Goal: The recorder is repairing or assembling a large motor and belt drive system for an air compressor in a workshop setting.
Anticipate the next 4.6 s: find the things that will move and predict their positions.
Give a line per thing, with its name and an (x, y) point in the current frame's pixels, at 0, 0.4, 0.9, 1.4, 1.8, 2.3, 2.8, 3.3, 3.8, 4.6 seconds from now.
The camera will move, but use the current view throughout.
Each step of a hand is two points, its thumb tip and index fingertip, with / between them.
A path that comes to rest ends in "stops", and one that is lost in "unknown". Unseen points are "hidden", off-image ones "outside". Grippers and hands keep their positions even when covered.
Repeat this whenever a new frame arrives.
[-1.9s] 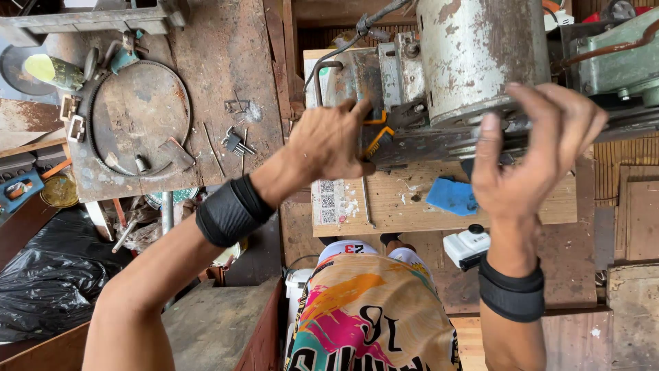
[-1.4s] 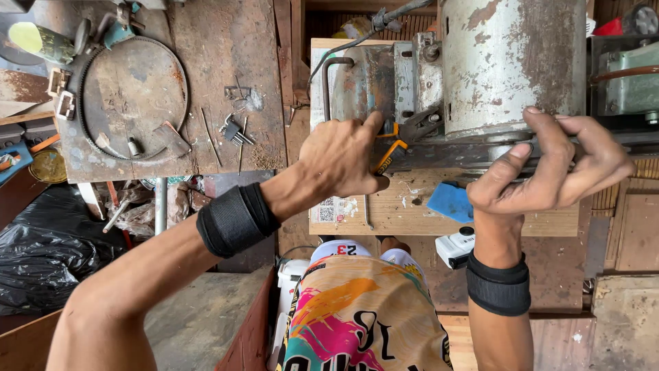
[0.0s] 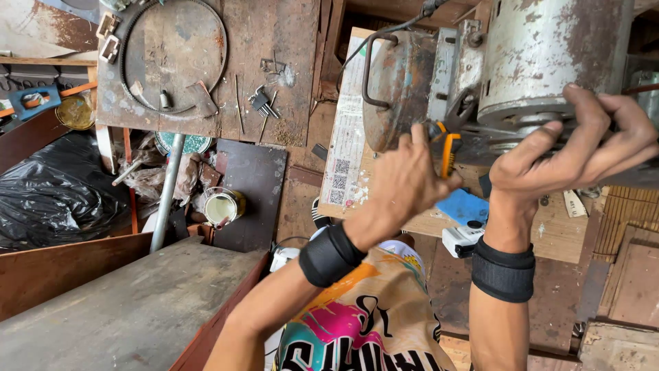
orange and black pliers: (446, 134) (414, 117) (430, 90) (426, 95) (431, 90) (435, 87) (427, 103) (435, 131) (428, 106) (442, 85)
left hand: (459, 177)/(415, 138) (401, 151)/(382, 113) (398, 120)/(403, 65) (398, 114)/(404, 66) (392, 97)/(407, 60) (400, 109)/(442, 45) (392, 104)/(386, 89) (429, 160)/(403, 126) (396, 121)/(400, 90) (400, 80)/(419, 57)
right hand: (558, 130)/(563, 96) (558, 134)/(566, 92) (562, 124)/(570, 93) (555, 131)/(564, 105) (556, 135)/(566, 104) (553, 136)/(568, 106) (554, 137)/(572, 108) (555, 139)/(573, 105) stops

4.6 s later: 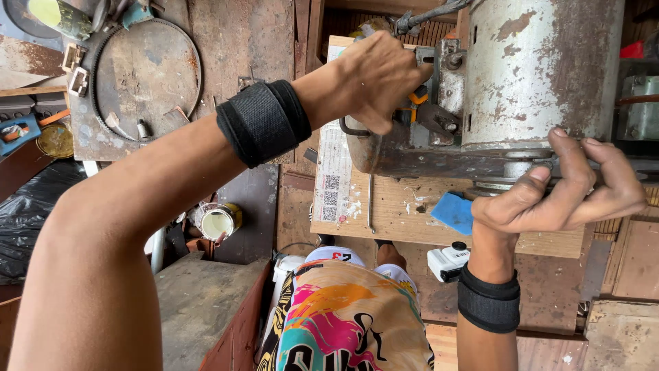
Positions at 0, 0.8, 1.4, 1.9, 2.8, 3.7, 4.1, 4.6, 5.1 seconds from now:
orange and black pliers: (416, 105) (419, 111) (414, 110) (410, 117) (413, 126) (411, 133) (407, 120) (403, 111) (411, 122)
left hand: (372, 103)/(389, 78) (372, 123)/(417, 67) (375, 134)/(404, 71) (371, 140)/(400, 76) (371, 147)/(403, 92) (385, 165)/(379, 117) (377, 147)/(372, 110) (373, 124)/(367, 106) (390, 146)/(380, 121)
right hand: (540, 176)/(551, 135) (533, 177)/(545, 136) (535, 185)/(548, 142) (529, 180)/(546, 149) (513, 176)/(538, 149) (526, 171)/(541, 132) (529, 164)/(532, 122) (528, 164)/(528, 124) (525, 164)/(526, 122)

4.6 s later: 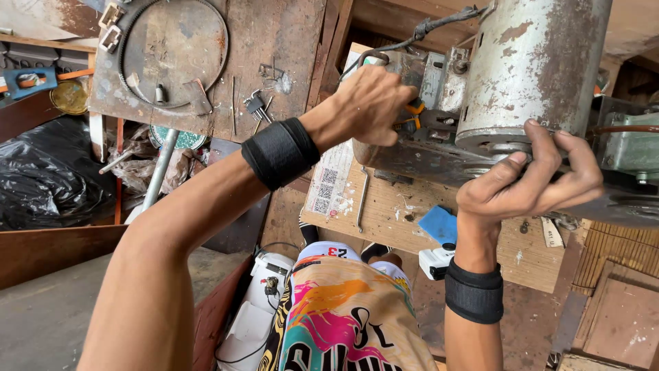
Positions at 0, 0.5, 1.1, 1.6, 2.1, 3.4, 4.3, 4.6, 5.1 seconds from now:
orange and black pliers: (416, 114) (421, 125) (419, 104) (415, 106) (418, 108) (423, 136) (421, 149) (402, 169) (427, 204)
left hand: (386, 121)/(384, 103) (397, 144)/(393, 118) (384, 109)/(393, 85) (377, 118)/(398, 79) (412, 128)/(392, 94) (418, 166)/(388, 137) (425, 159)/(398, 155) (389, 173)/(383, 176) (412, 163)/(430, 159)
right hand: (522, 156)/(529, 126) (519, 155)/(527, 124) (523, 156)/(526, 126) (525, 155)/(529, 125) (525, 153)/(531, 124) (528, 149)/(535, 122) (528, 159)/(545, 132) (399, 207)/(422, 201) (396, 237)/(427, 216)

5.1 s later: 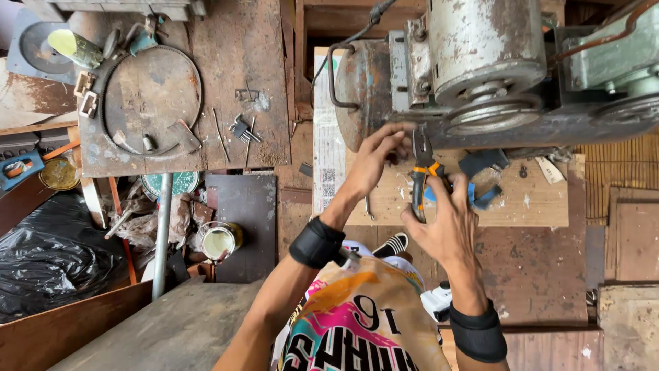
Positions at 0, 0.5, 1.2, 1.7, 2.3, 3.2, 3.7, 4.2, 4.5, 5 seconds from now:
orange and black pliers: (424, 170) (435, 164) (416, 131) (405, 127) (414, 132) (416, 128) (398, 140) (359, 121) (362, 112) (307, 72)
left hand: (398, 137)/(414, 129) (420, 143)/(417, 113) (387, 163)/(409, 137) (384, 173)/(391, 161) (417, 153)/(427, 137) (414, 161)/(425, 137) (375, 157)/(387, 135) (366, 147)/(353, 107) (348, 130)/(336, 103) (326, 84)/(319, 77)
right hand: (406, 210)/(428, 181) (409, 208)/(434, 175) (373, 175)/(411, 148) (354, 163)/(404, 132) (376, 178)/(412, 142) (382, 179)/(416, 142) (397, 166)/(419, 145) (432, 168)/(442, 148) (469, 135)/(491, 118) (453, 128)/(483, 106)

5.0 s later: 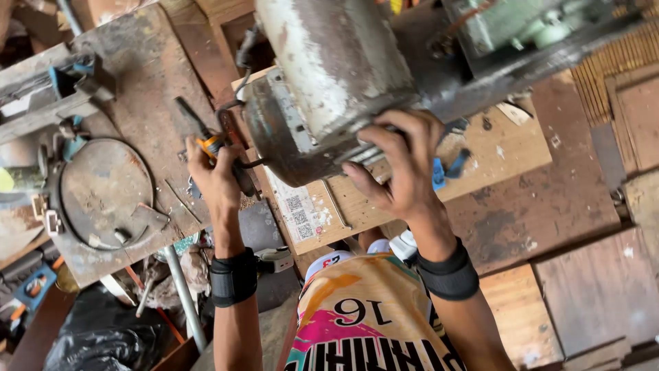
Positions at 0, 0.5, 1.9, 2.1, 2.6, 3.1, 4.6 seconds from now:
orange and black pliers: (212, 144) (228, 167) (214, 181) (213, 178) (214, 183) (216, 183) (242, 309)
blue plastic scraper with dark sheets: (438, 173) (438, 173) (410, 150) (398, 157) (421, 156) (429, 182) (172, 203)
left hand: (235, 147)/(227, 142) (246, 158)/(238, 162) (227, 167)/(222, 178) (228, 166)/(224, 177) (228, 168)/(225, 181) (229, 169)/(227, 181) (250, 307)/(242, 309)
right hand: (344, 165)/(365, 132) (477, 145)/(480, 136) (399, 148)/(397, 125) (407, 163)/(405, 141) (424, 163)/(424, 132) (440, 195)/(425, 167) (180, 201)/(185, 186)

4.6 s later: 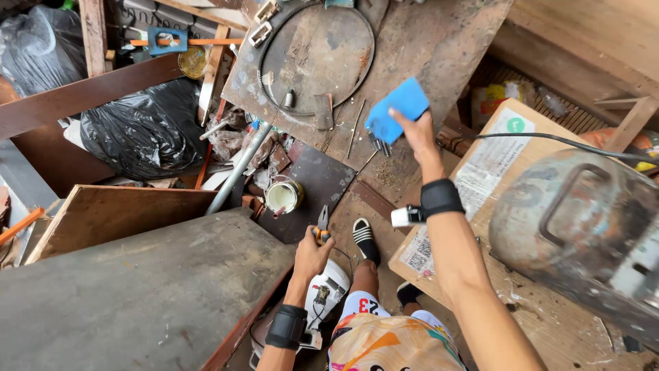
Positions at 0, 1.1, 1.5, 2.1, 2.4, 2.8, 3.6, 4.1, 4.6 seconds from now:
orange and black pliers: (321, 233) (394, 117) (374, 118) (333, 219) (333, 233) (325, 271) (364, 289) (399, 304) (572, 353)
blue plastic scraper with dark sheets: (396, 109) (387, 70) stops
slim metal wrench: hidden (444, 269) (409, 167) (422, 132) stops
left hand: (332, 240)/(318, 231) (394, 130)/(388, 117) (376, 131)/(368, 117) (343, 225)/(333, 219) (340, 242)/(329, 236) (335, 280)/(332, 286) unknown
right hand: (390, 111)/(400, 104) (442, 267)/(449, 269) (404, 170)/(411, 177) (396, 185)/(401, 182) (415, 264)/(418, 254) (529, 318)/(525, 313) (631, 321)/outside outside outside/(581, 356)

